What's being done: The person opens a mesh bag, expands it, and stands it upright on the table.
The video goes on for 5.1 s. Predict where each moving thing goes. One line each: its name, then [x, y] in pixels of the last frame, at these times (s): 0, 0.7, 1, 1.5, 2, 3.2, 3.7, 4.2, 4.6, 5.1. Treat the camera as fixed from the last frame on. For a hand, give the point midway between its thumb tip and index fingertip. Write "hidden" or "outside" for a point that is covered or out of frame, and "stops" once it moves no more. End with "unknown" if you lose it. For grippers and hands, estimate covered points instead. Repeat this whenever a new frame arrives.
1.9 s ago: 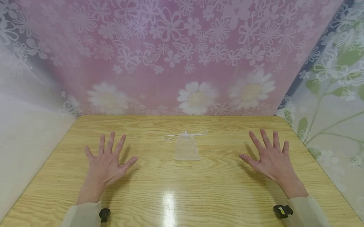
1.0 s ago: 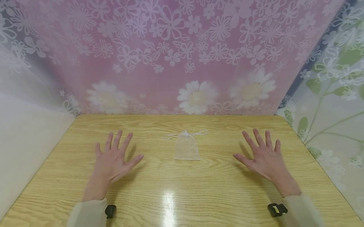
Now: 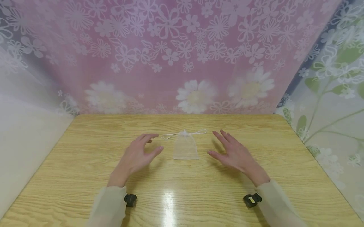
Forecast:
left hand: [165, 141] [176, 138] [180, 136] [184, 136] [186, 137] [185, 136] [185, 135] [187, 137] [184, 134] [187, 134]
right hand: [215, 141] [202, 139] [197, 138] [195, 136] [194, 137] [196, 134] [198, 129] [195, 131] [195, 133] [194, 136]

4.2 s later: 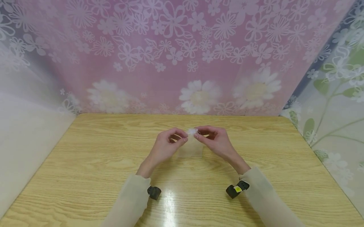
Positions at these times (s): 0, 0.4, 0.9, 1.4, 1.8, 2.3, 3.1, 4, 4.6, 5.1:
left hand: [191, 138] [187, 135] [190, 136] [190, 140] [189, 141] [188, 143] [188, 145] [183, 145] stops
right hand: [199, 133] [198, 135] [197, 138] [197, 139] [196, 141] [197, 143] [200, 144] stops

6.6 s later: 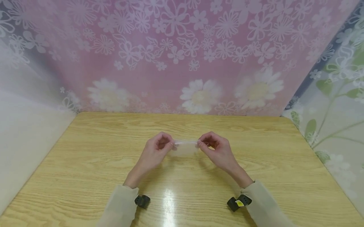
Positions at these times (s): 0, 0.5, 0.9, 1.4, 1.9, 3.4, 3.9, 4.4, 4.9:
small white mesh drawstring bag: [185, 148] [187, 145] [187, 145] [187, 148] [187, 151] [187, 156] [188, 157] [190, 157] [191, 157]
left hand: [178, 143] [180, 140] [180, 140] [182, 141] [184, 144] [184, 156] [182, 156] [184, 156] [185, 157]
right hand: [202, 143] [203, 140] [203, 139] [200, 140] [200, 146] [201, 154] [202, 155] [206, 156] [206, 155]

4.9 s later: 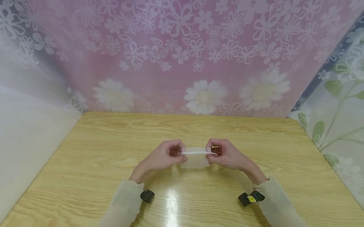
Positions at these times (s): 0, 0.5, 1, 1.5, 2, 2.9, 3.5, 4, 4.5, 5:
small white mesh drawstring bag: [195, 158] [195, 156] [194, 151] [192, 150] [192, 150] [194, 151] [191, 151] [190, 151] [191, 149] [192, 148]
left hand: [189, 157] [190, 150] [188, 141] [184, 133] [184, 131] [188, 144] [184, 139] [183, 139] [182, 138] [183, 147]
right hand: [211, 156] [208, 149] [210, 141] [209, 140] [206, 147] [207, 142] [207, 147] [208, 153] [209, 151] [210, 149]

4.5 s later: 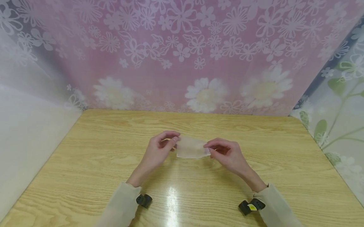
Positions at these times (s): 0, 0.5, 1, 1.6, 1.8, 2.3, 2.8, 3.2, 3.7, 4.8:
small white mesh drawstring bag: [192, 148] [193, 147] [194, 149] [196, 150] [196, 150] [194, 151] [193, 153] [192, 157] stops
left hand: [183, 137] [184, 145] [187, 146] [189, 145] [191, 146] [191, 146] [191, 148] [192, 148] [193, 148] [195, 148]
right hand: [210, 150] [211, 148] [212, 149] [212, 146] [211, 145] [207, 147] [206, 149] [204, 150] [203, 150] [200, 151]

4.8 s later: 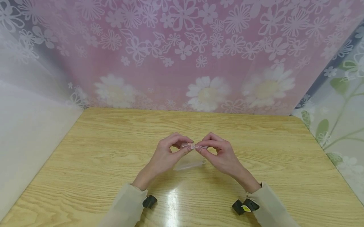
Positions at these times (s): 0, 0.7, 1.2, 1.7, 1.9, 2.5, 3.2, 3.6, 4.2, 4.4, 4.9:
small white mesh drawstring bag: [192, 157] [191, 152] [190, 149] [190, 147] [191, 147] [191, 155] stops
right hand: [201, 149] [206, 140] [200, 144] stops

